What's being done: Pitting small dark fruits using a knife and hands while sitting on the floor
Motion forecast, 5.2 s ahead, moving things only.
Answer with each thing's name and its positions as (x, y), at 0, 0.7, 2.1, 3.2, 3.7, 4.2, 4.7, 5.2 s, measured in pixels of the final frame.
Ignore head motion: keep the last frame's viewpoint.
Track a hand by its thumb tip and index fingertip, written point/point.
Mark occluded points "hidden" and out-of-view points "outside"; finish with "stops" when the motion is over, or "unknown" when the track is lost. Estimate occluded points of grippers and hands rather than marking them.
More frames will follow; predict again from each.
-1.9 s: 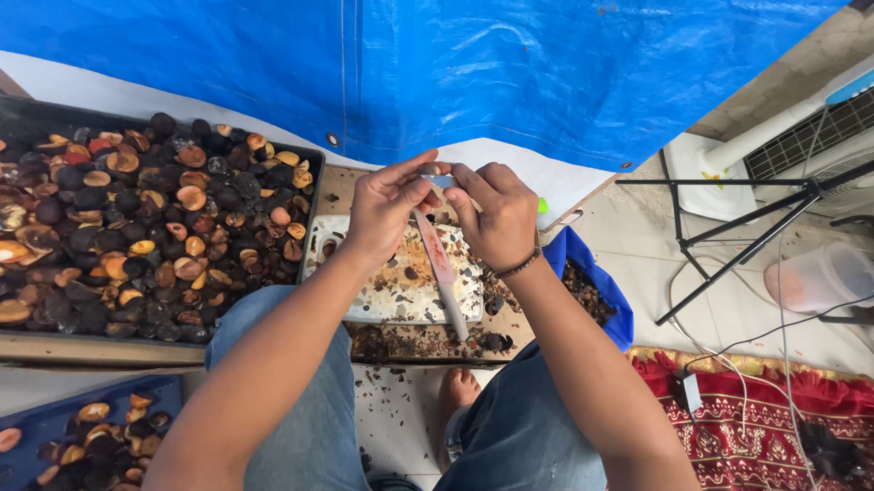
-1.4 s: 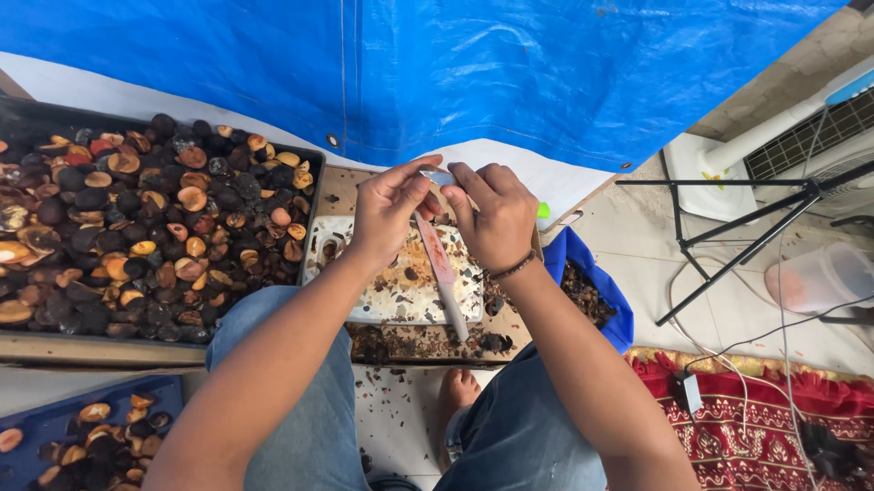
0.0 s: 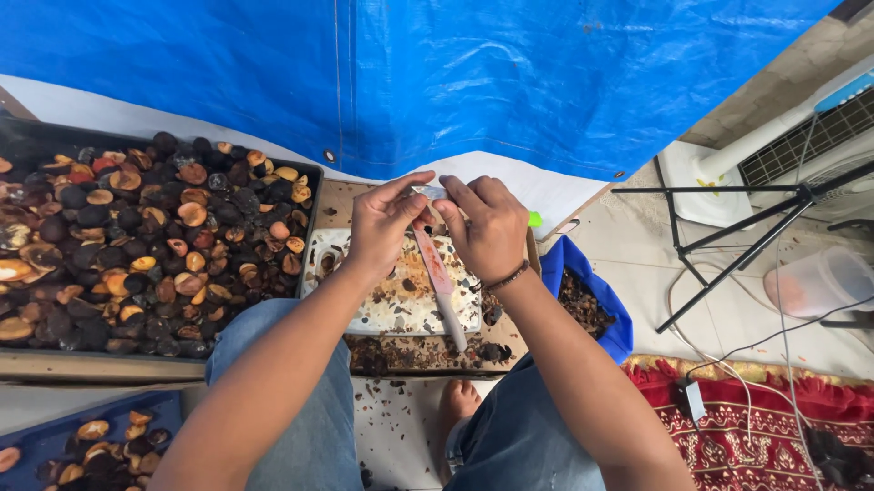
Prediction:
left hand: (426, 200)/(429, 174) (428, 198)/(422, 166) (432, 199)/(425, 164) (440, 212)/(428, 172) (442, 204)/(432, 173) stops

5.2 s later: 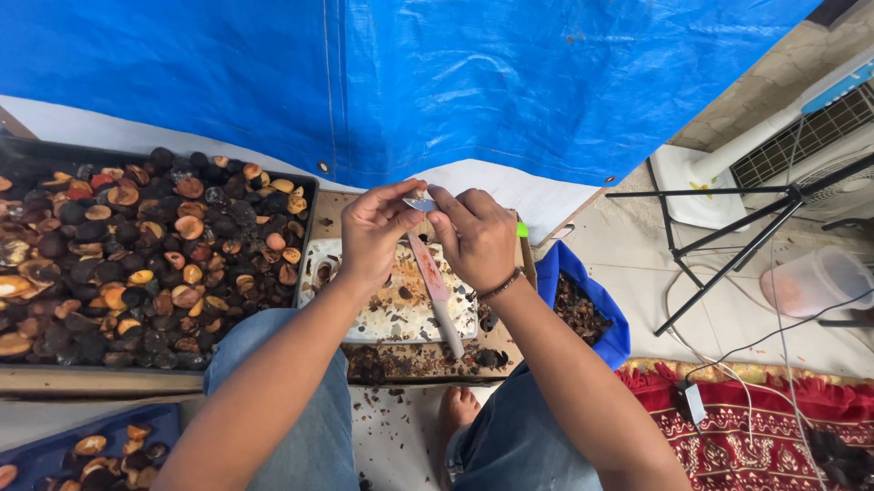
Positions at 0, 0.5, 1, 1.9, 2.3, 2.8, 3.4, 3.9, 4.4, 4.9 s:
small green-handled knife: (423, 203) (427, 200) (446, 187) (457, 221) (472, 213) (474, 209) (466, 197) (486, 264) (436, 206) (430, 214)
small brown fruit piece: (418, 195) (421, 193) (421, 200) (427, 208) (429, 209) (425, 200) (414, 198) (412, 194) (414, 200) (414, 207)
left hand: (428, 212)/(416, 180) (427, 209)/(420, 182) (426, 213)/(419, 180) (441, 223)/(429, 189) (437, 220)/(431, 189) (427, 212)/(424, 181) (419, 208)/(417, 177) (405, 193)/(411, 174) (402, 196)/(402, 182) (416, 208)/(414, 185)
right hand: (434, 214)/(430, 191) (434, 209)/(435, 188) (452, 208)/(442, 185) (439, 208)/(442, 209) (462, 201)/(463, 202) (455, 198)/(452, 199) (456, 206)/(446, 182) (476, 181)/(464, 221) (440, 218)/(432, 194) (433, 223)/(438, 211)

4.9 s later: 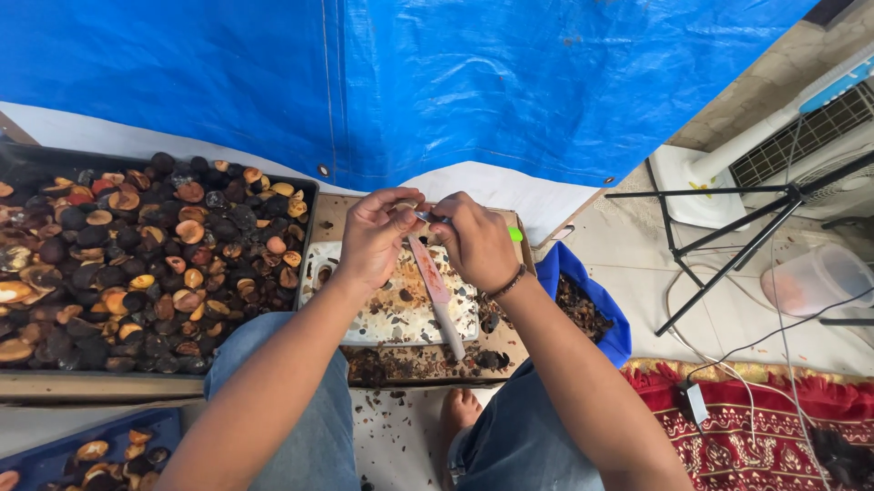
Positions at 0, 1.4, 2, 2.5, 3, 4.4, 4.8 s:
small green-handled knife: (430, 217) (435, 210) (465, 227) (456, 225) (481, 220) (432, 211) (430, 210)
small brown fruit piece: (414, 210) (421, 213) (431, 218) (430, 212) (432, 215) (424, 207) (423, 205)
left hand: (416, 211)/(413, 188) (425, 216)/(426, 199) (430, 225)/(428, 201) (423, 216)/(425, 192) (435, 228)/(432, 193) (425, 212)/(424, 187) (422, 212)/(425, 192)
right hand: (432, 226)/(437, 214) (438, 219)/(439, 214) (429, 226)/(434, 204) (438, 212)/(439, 214) (467, 198)/(452, 192) (434, 221)/(442, 207) (432, 219)/(441, 208)

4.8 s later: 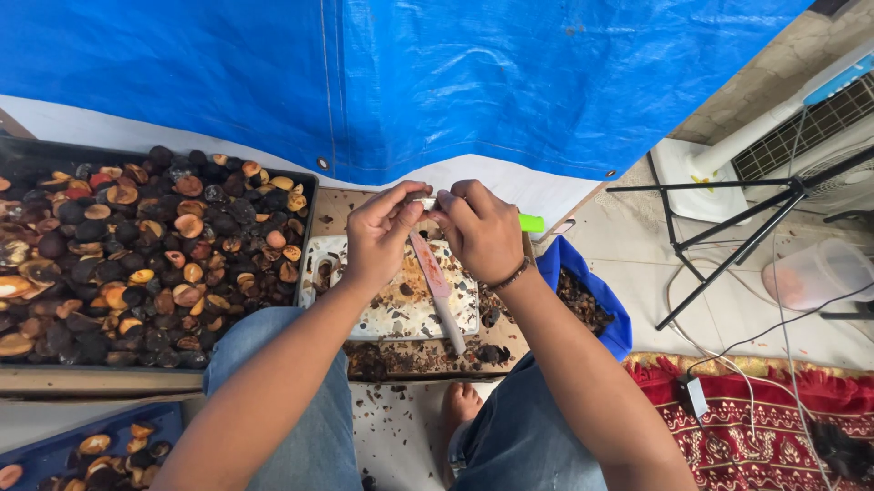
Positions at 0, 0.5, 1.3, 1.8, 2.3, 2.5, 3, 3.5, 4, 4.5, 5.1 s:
small green-handled knife: (430, 202) (429, 201) (431, 206) (429, 209) (430, 204) (430, 203) (430, 202) (427, 207) (429, 202) (429, 197) (462, 223)

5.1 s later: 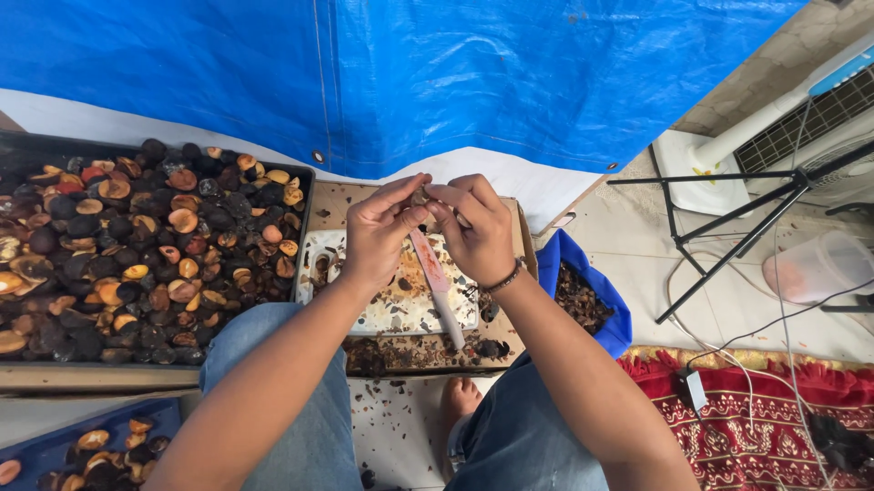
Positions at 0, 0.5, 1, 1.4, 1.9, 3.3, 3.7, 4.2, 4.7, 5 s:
small green-handled knife: (460, 218) (458, 208) (472, 213) (454, 186) (429, 197) stops
right hand: (431, 202)/(427, 188) (444, 193)/(446, 194) (463, 194)/(446, 193) (461, 195)/(455, 186) (437, 206)/(435, 190) stops

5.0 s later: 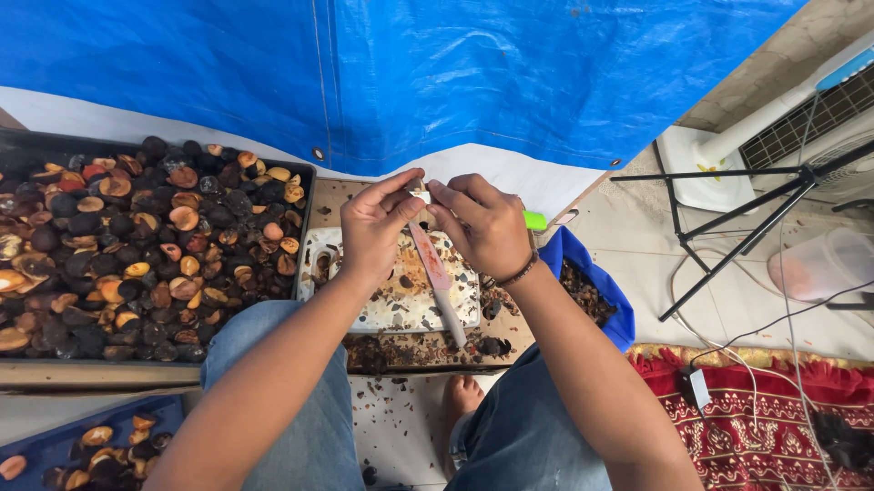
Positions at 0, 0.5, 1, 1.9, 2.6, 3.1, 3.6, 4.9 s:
small green-handled knife: (425, 195) (425, 193) (460, 213) (454, 209) (483, 202) (474, 188) (446, 199) (427, 198)
small brown fruit piece: (415, 188) (417, 189) (423, 194) (437, 206) (433, 202) (428, 194) (430, 192) (420, 188)
left hand: (426, 200)/(415, 168) (426, 200)/(417, 172) (429, 206)/(419, 174) (439, 218)/(435, 190) (439, 212)/(431, 176) (426, 202)/(425, 174) (428, 203)/(426, 171) (422, 199)/(415, 174)
right hand: (432, 204)/(430, 191) (434, 202)/(434, 190) (428, 213)/(433, 183) (444, 199)/(445, 197) (462, 185)/(452, 187) (470, 177)/(460, 199) (454, 202)/(452, 196) (435, 210)/(441, 205)

